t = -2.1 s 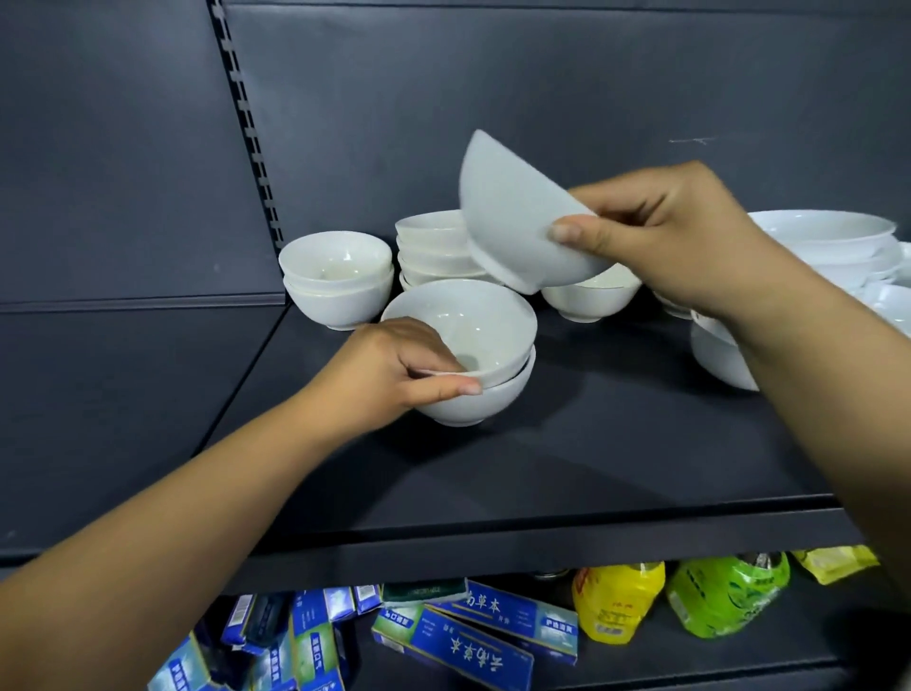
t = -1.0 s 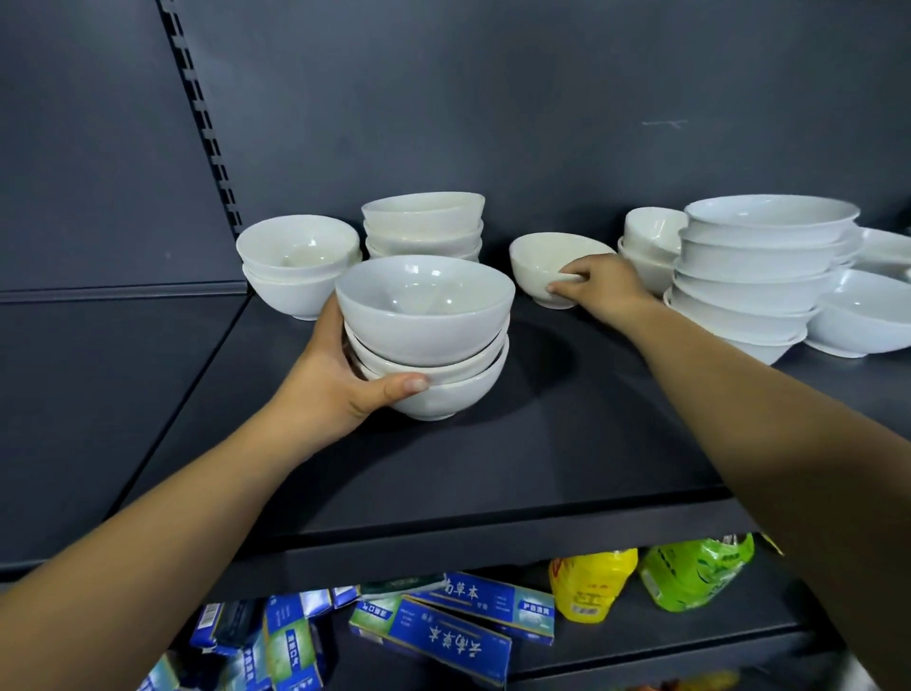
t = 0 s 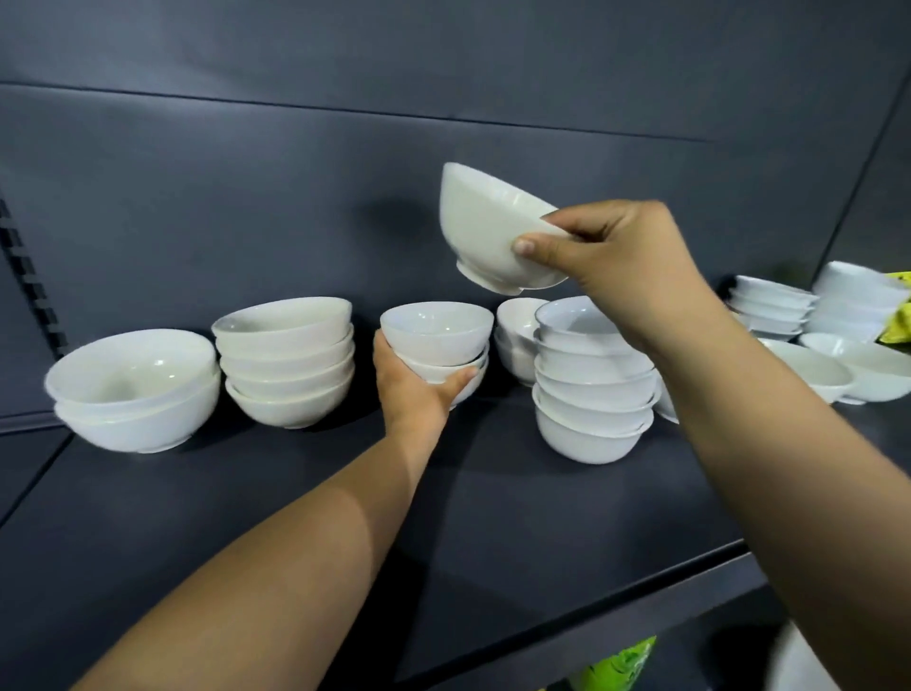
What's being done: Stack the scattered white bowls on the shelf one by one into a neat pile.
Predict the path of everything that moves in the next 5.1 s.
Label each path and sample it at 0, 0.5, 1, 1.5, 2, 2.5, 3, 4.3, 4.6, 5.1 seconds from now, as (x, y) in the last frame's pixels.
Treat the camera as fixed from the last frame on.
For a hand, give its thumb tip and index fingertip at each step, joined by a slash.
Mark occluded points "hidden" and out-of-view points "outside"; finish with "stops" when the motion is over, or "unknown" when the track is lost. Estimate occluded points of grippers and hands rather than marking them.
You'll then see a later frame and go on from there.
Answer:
cream-white bowl: (498, 232) (445, 250) (60, 299) (113, 349) (111, 352) (133, 358) stops
stack of five white rimmed bowls: (594, 385) (594, 385) (594, 385) (594, 385) (594, 385) (594, 385) (594, 385) (449, 396) (449, 396) (466, 382)
cream-white bowl: (518, 321) (518, 321) (518, 321) (518, 321) (518, 321) (518, 321) hidden (546, 327) (554, 344) (707, 423)
cream-white bowl: (515, 358) (515, 358) (515, 358) (515, 358) (515, 358) (515, 358) hidden (527, 366) (542, 384) (673, 472)
left hand: (476, 368)/(396, 323) (439, 367)/(372, 327) (31, 309)/(40, 269) (94, 374)/(76, 331) (95, 414)/(105, 338) (75, 384)/(66, 337) (588, 441)/(519, 387) (507, 468)/(411, 372) (503, 474)/(403, 373) (511, 448)/(431, 367)
right hand: (504, 235)/(513, 251) (454, 265)/(464, 258) (84, 322)/(112, 327) (128, 375)/(142, 367) (127, 380)/(135, 371) (207, 361)/(220, 345) (668, 406)/(672, 380) (534, 377)/(535, 339) (551, 388)/(567, 378) (694, 483)/(750, 482)

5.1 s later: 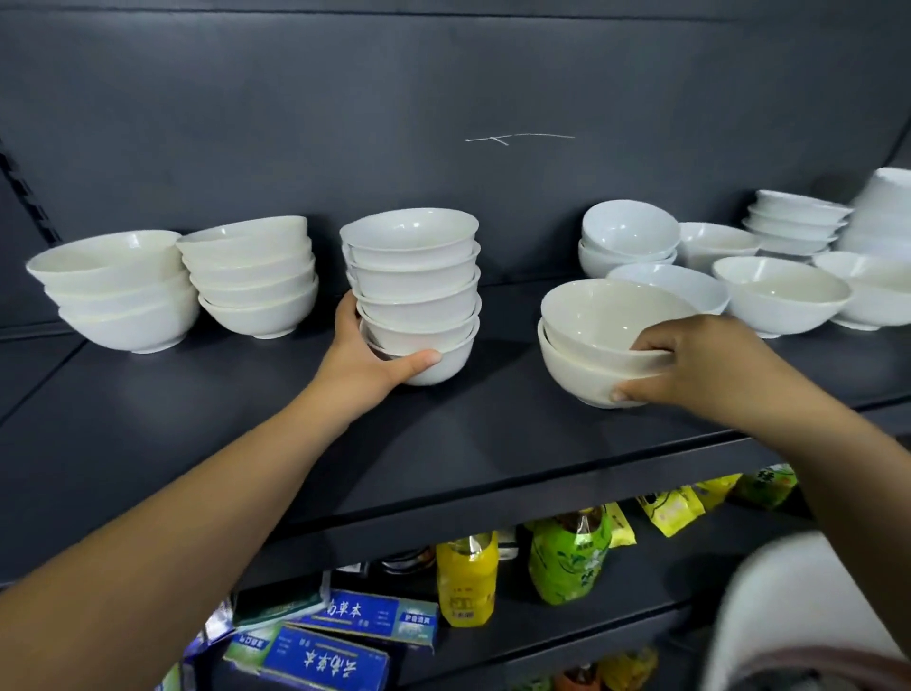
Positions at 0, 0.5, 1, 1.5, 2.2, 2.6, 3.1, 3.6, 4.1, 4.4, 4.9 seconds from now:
stack of five white rimmed bowls: (414, 295) (495, 254) (505, 245) stops
cream-white bowl: (612, 322) (635, 323) (636, 316) (415, 341) (29, 330) outside (47, 232) outside stops
cream-white bowl: (595, 378) (607, 379) (607, 380) (417, 408) (221, 398) (221, 398) (221, 398) (221, 398) (103, 252) (31, 175) (73, 217)
left hand: (438, 352)/(370, 276) (528, 295)/(458, 239) (545, 281)/(494, 277) (429, 388)/(372, 320) (117, 379)/(105, 294) (37, 230)/(32, 187) (78, 268)/(79, 234) (11, 422)/(115, 305) outside/(37, 226) outside/(3, 154) (29, 233)/(66, 205)
right hand: (607, 386)/(654, 382) (617, 381)/(683, 300) (633, 389)/(647, 314) (427, 408)/(447, 316) (113, 387)/(152, 311) (51, 228)/(69, 202) (98, 263)/(154, 258) (110, 359)/(188, 312) (105, 309)/(138, 224) (64, 183)/(64, 155) (106, 242)/(122, 220)

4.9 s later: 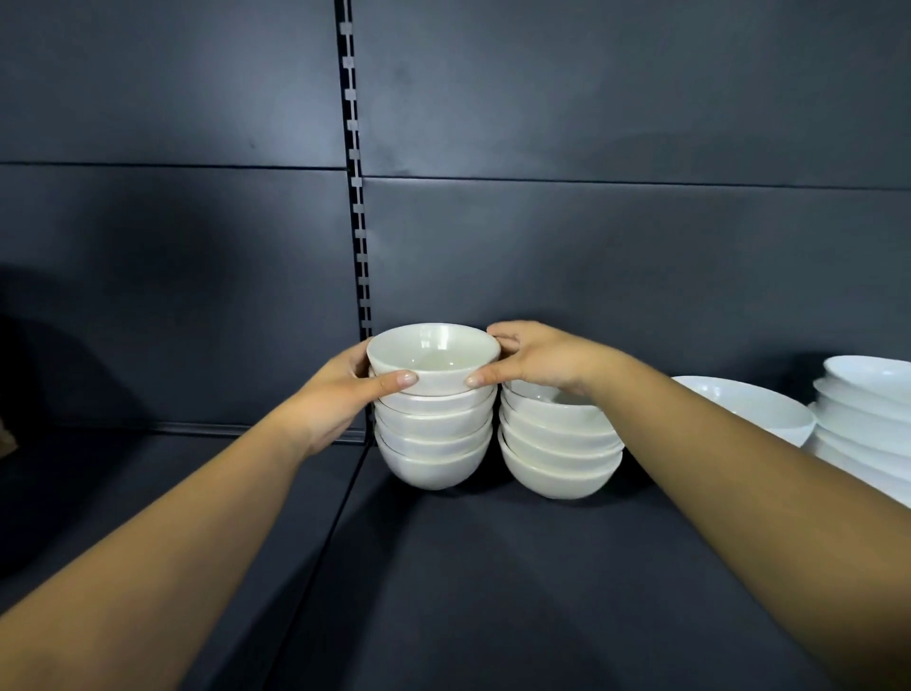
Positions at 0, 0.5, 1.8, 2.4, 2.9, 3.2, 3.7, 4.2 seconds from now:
cream-white bowl: hidden hidden outside outside outside outside (812, 558) (435, 301)
cream-white bowl: outside outside outside outside outside hidden outside (578, 355)
left hand: (420, 381)/(423, 343) (412, 347)/(380, 299) outside outside outside outside (905, 655)/(762, 557) (444, 316)/(424, 324)
right hand: (460, 388)/(474, 366) (561, 411)/(557, 376) outside outside outside unknown

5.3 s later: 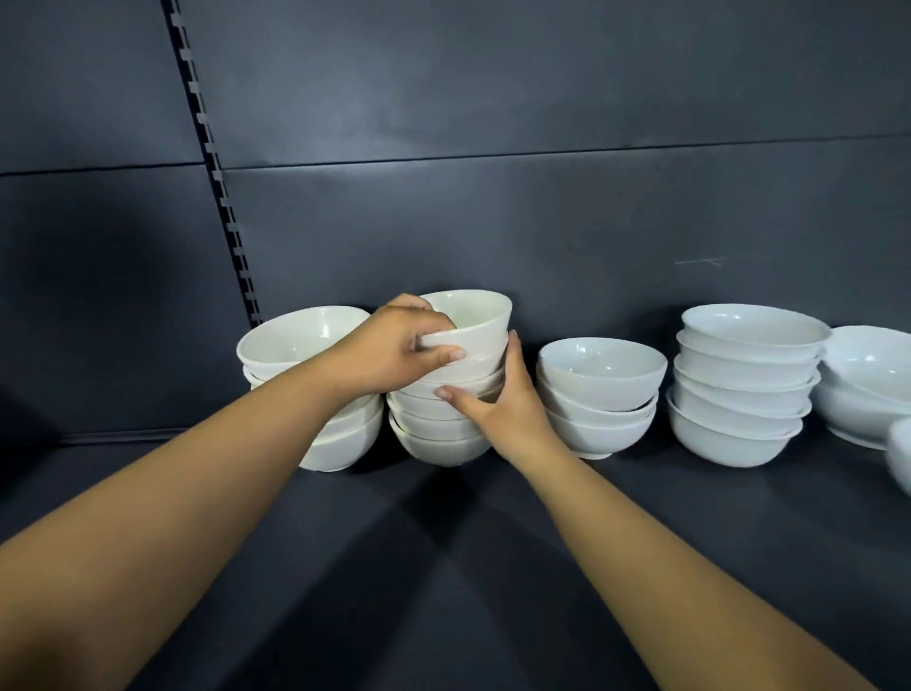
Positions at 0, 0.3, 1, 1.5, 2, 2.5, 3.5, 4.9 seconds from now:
cream-white bowl: (458, 325) (457, 328) (459, 325) (440, 330) stops
bluish-white bowl: outside outside outside outside outside (855, 545) outside (910, 353)
pair of nested white bowls: (865, 382) (865, 382) (865, 382) (865, 382) (865, 382) (865, 382) hidden (899, 414)
left hand: (461, 346)/(456, 345) (464, 357)/(451, 358) (466, 354)/(464, 319) (829, 539)/(768, 516) outside/(888, 602) outside/(784, 519) outside/(891, 334) outside/(865, 344)
right hand: (433, 389)/(496, 323) (432, 391)/(496, 326) (453, 407)/(490, 357) (905, 535)/(890, 508) outside (904, 620)/(886, 572) outside outside

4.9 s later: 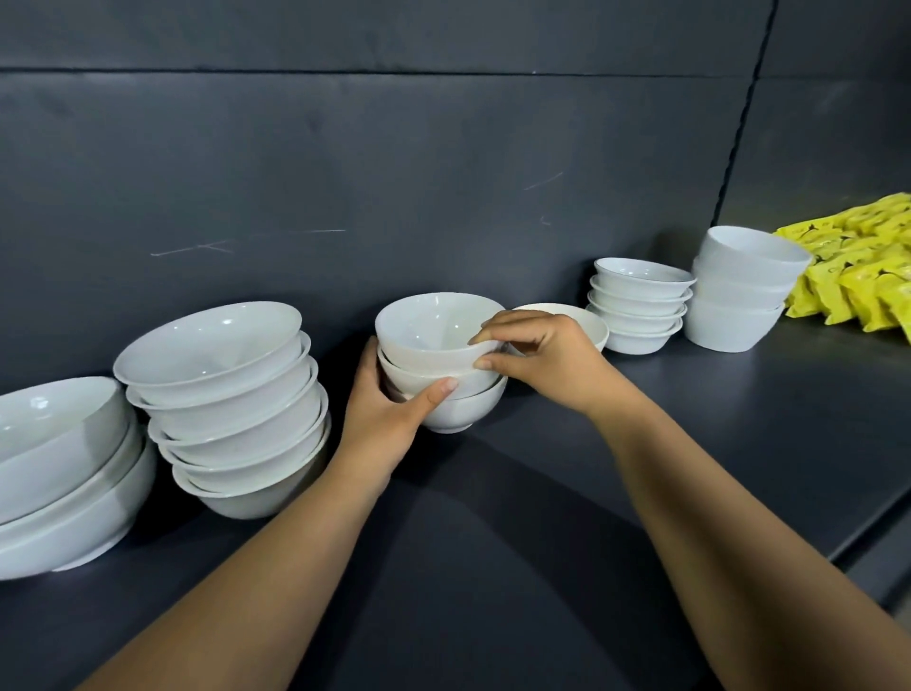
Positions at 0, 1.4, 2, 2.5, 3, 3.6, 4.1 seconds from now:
cream-white bowl: (572, 322) (566, 335) (218, 320) hidden outside outside outside
left hand: (465, 381)/(415, 325) (466, 397)/(362, 329) (138, 388)/(188, 312) unknown
right hand: (473, 361)/(465, 348) (575, 340)/(611, 337) (305, 291)/(326, 244) unknown

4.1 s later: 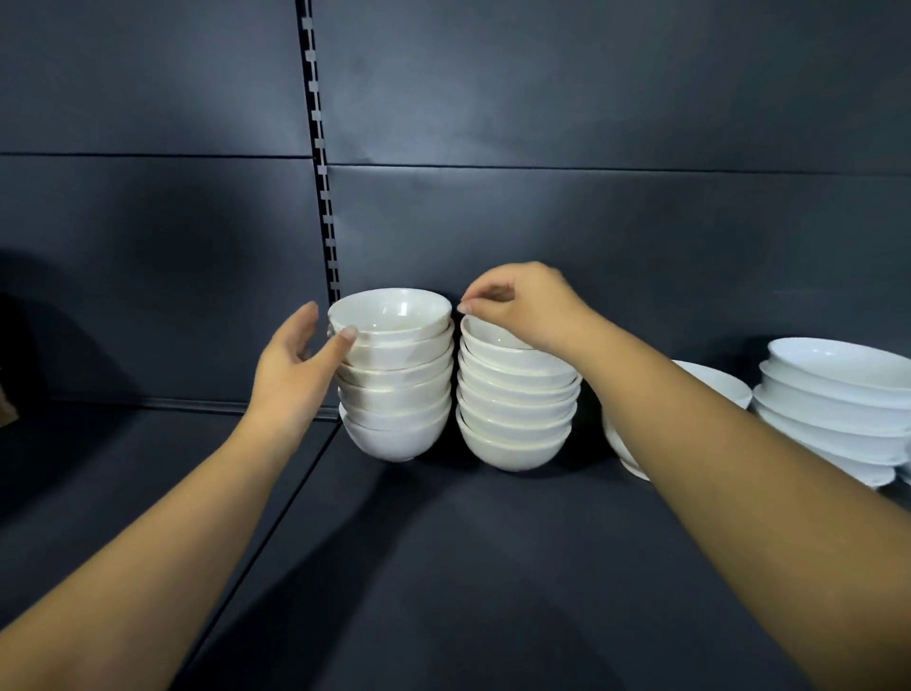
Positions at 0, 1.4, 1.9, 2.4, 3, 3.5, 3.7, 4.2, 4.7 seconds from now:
left hand: (358, 321)/(339, 309) outside outside outside outside outside outside outside outside
right hand: (457, 305)/(456, 306) outside outside outside outside outside outside outside outside

